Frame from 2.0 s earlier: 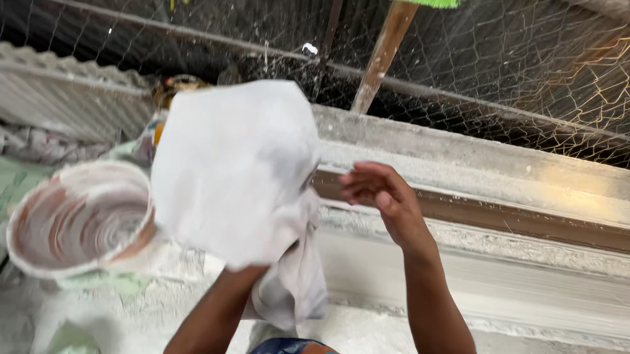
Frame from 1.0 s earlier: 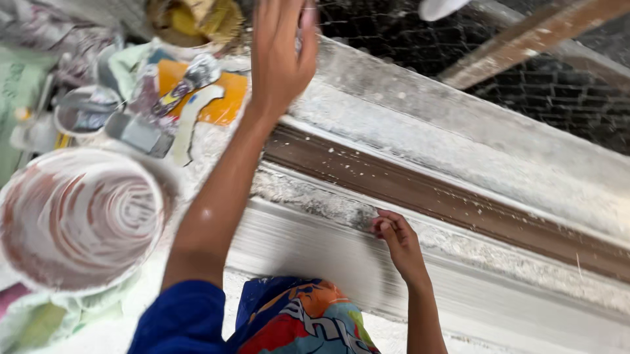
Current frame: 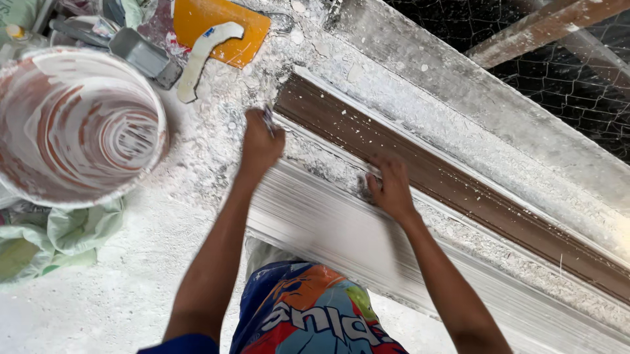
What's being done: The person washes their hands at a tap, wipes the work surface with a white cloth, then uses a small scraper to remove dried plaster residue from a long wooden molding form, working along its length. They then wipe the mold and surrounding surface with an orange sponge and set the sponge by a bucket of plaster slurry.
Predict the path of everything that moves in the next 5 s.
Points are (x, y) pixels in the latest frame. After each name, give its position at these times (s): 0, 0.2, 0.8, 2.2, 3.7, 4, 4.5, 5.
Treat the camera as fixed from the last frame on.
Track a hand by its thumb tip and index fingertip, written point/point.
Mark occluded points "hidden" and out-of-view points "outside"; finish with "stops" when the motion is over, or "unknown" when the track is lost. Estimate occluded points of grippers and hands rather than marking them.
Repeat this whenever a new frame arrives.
small metal scraper with purple handle: (268, 120) (311, 153) (344, 151) (280, 97) (418, 194) (413, 192) (507, 245) (543, 272)
left hand: (277, 130)/(263, 116) (316, 173)/(300, 156) (357, 172)/(333, 158) (304, 113)/(284, 102) (399, 201)/(407, 201) (398, 199)/(402, 199) (487, 247)/(485, 247) (518, 270)/(521, 268)
right hand: (368, 175)/(371, 157) (371, 169)/(383, 143) (367, 156)/(366, 140) (374, 147)/(369, 133) (427, 211)/(452, 206) (442, 227)/(466, 225) (487, 260)/(505, 256) (535, 304)/(547, 298)

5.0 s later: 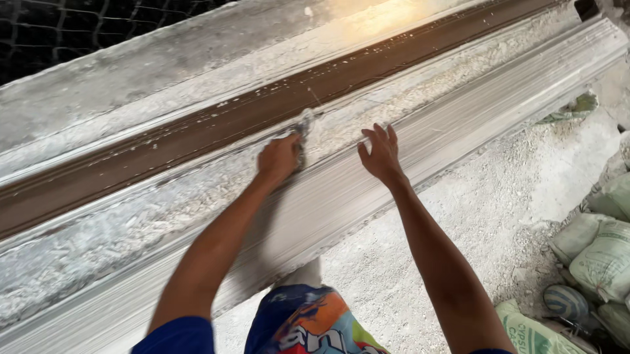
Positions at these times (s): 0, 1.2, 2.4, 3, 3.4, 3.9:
small metal scraper with purple handle: (299, 131) (362, 111) (455, 77) (498, 51) (482, 56) (485, 63)
long brown wooden molding form: (281, 100) (281, 100) (281, 100) (281, 100) (281, 100) (406, 49)
left hand: (300, 145)/(305, 139) (356, 130)/(360, 123) (447, 95)/(453, 83) (492, 68)/(492, 66) (480, 71)/(480, 67) (478, 79)/(485, 64)
right hand: (359, 145)/(363, 130) (445, 80)/(455, 61) (490, 71)/(493, 54) (530, 54)/(532, 39) (555, 17)/(562, 5) outside

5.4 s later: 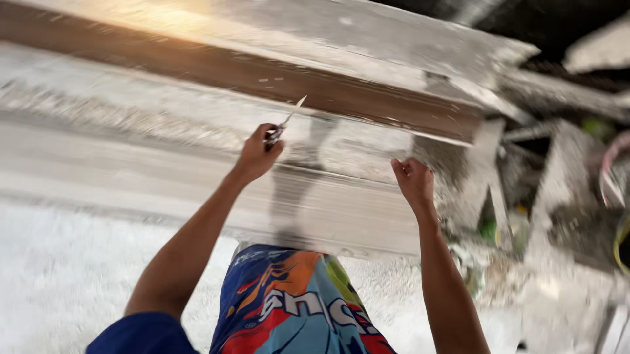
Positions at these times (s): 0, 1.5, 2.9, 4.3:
small metal scraper with purple handle: (282, 126) outside outside outside
left hand: (283, 141)/(274, 127) outside outside outside
right hand: (396, 164)/(400, 164) outside outside outside

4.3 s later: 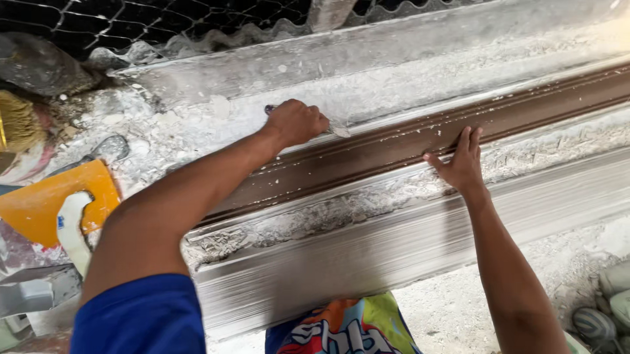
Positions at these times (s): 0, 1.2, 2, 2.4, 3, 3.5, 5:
small metal scraper with purple handle: (325, 126) (472, 76) (590, 49) (548, 52) (617, 46) outside outside
long brown wooden molding form: (418, 140) (418, 140) (418, 140) (418, 140) (418, 140) (418, 140) (590, 89)
left hand: (305, 125)/(306, 121) (459, 74)/(460, 69) (585, 48)/(577, 49) (551, 49)/(547, 47) outside/(611, 44) outside outside
right hand: (425, 158)/(473, 128) (429, 163)/(437, 141) (550, 111)/(577, 88) outside outside outside outside

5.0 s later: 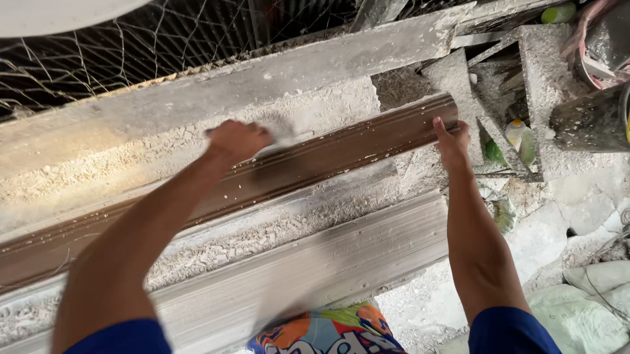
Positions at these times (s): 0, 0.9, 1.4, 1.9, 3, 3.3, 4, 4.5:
small metal scraper with purple handle: (268, 135) (243, 154) (348, 126) (389, 110) (369, 135) (382, 134) (397, 122) (162, 262)
long brown wooden molding form: (241, 187) (241, 212) (240, 219) (240, 216) (244, 216) (253, 212) (227, 200) outside
left hand: (262, 143)/(264, 136) (208, 172)/(238, 159) (328, 140)/(336, 129) (373, 125)/(376, 115) (354, 139)/(347, 141) (374, 126)/(369, 131) (388, 132)/(391, 122) (164, 265)/(175, 260)
right hand: (435, 119)/(455, 122) (443, 157)/(454, 158) (444, 161)/(457, 164) (442, 153)/(456, 154) (424, 156)/(441, 156) (424, 156)/(440, 157) (425, 146)/(454, 135) (221, 234)/(220, 226)

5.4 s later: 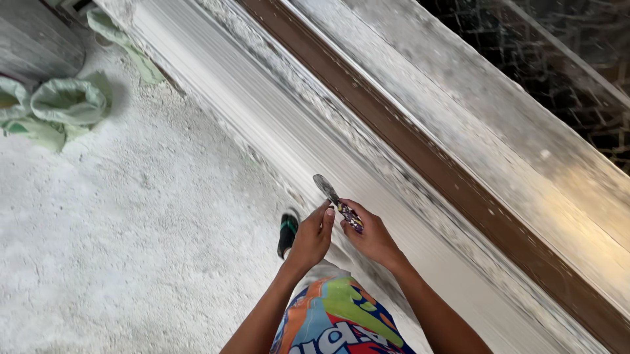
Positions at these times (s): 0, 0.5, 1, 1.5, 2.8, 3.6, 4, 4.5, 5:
small metal scraper with purple handle: (336, 201) (296, 56) (299, 37) outside outside outside outside outside outside
left hand: (330, 209)/(328, 201) (282, 58)/(285, 37) (292, 44)/(292, 44) (268, 29)/(263, 28) (235, 4)/outside outside outside outside outside
right hand: (342, 223)/(341, 201) (298, 70)/(303, 58) (291, 36)/(296, 34) (256, 5)/(259, 1) outside/(266, 7) (271, 37)/(285, 43) (352, 148)/(396, 165) (349, 142)/(393, 158) (345, 134)/(388, 150)

